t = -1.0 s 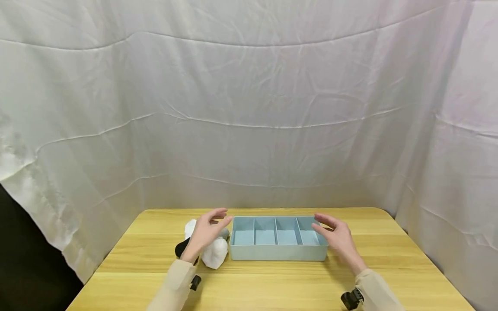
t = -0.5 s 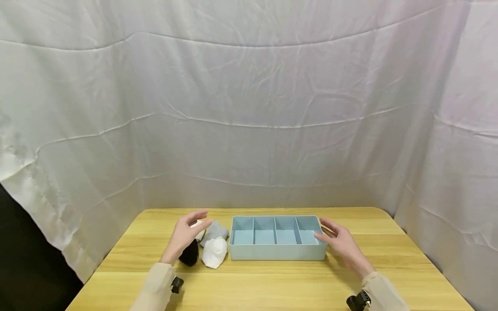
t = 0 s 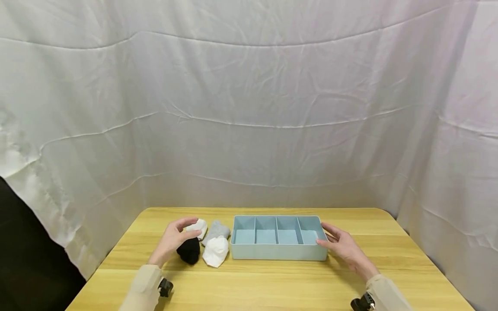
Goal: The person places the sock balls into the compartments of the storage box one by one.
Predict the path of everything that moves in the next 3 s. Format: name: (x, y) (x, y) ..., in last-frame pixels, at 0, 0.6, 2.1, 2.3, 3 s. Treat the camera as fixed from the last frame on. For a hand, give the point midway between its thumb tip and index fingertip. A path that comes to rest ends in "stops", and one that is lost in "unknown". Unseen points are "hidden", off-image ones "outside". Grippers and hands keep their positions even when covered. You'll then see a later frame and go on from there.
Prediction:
black sock ball: (188, 251) (188, 251) (191, 244) (193, 239) (202, 229)
left hand: (201, 224) (194, 231) (197, 236) (196, 231) (204, 224)

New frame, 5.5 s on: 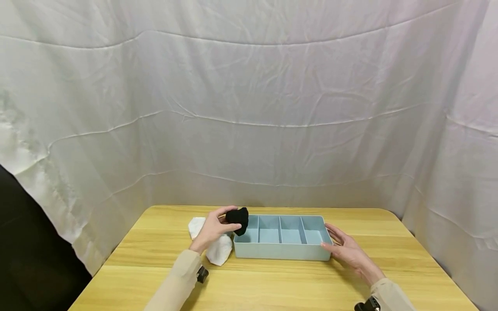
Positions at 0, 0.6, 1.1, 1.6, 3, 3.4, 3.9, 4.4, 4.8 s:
black sock ball: (237, 220) (244, 224) (246, 231) stops
white sock ball: (220, 251) (220, 251) (220, 251) (220, 251) (220, 251) (219, 251) (219, 252) (217, 249) (216, 240)
left hand: (240, 217) (249, 220) (249, 221) (243, 221) (226, 239) (225, 242) (226, 244) (224, 241) (223, 232)

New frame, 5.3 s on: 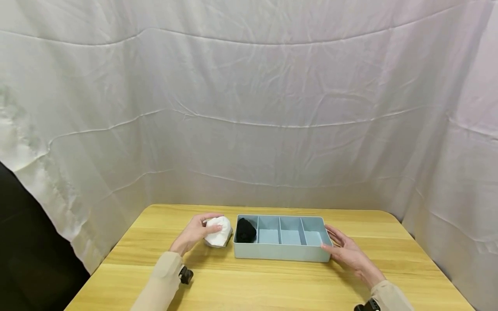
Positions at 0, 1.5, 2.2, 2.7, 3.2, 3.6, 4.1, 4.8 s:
white sock ball: (218, 232) (240, 219) (255, 219) (264, 227) (268, 226) (268, 233) stops
left hand: (225, 222) (244, 209) (258, 214) (267, 219) (269, 219) (268, 219) (264, 217) (243, 217)

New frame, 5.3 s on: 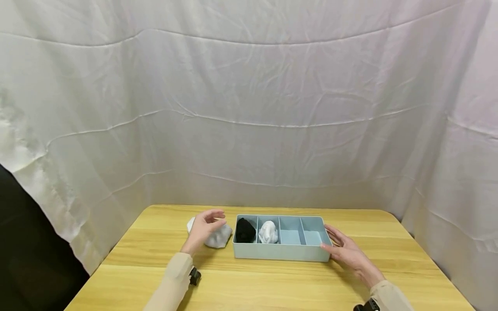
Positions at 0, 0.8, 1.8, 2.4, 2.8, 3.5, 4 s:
white sock ball: (191, 225) (191, 225) (198, 228) (199, 228) (199, 225) (209, 214) (221, 211)
left hand: (227, 217) (205, 211) (204, 220) (204, 221) (203, 217) (211, 207) (224, 204)

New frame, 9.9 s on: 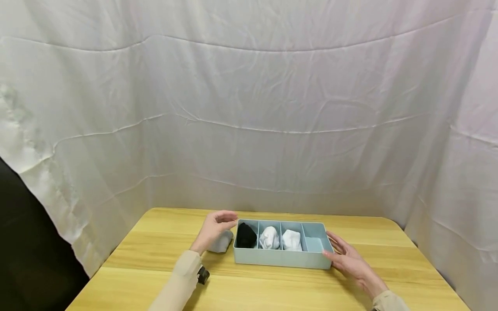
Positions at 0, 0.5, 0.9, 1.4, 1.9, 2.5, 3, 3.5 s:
gray sock ball: (221, 242) (221, 242) (221, 242) (221, 242) (220, 241) (220, 236) (225, 219) (246, 223)
left hand: (238, 219) (229, 220) (227, 224) (226, 229) (226, 236) (224, 229) (229, 212) (248, 219)

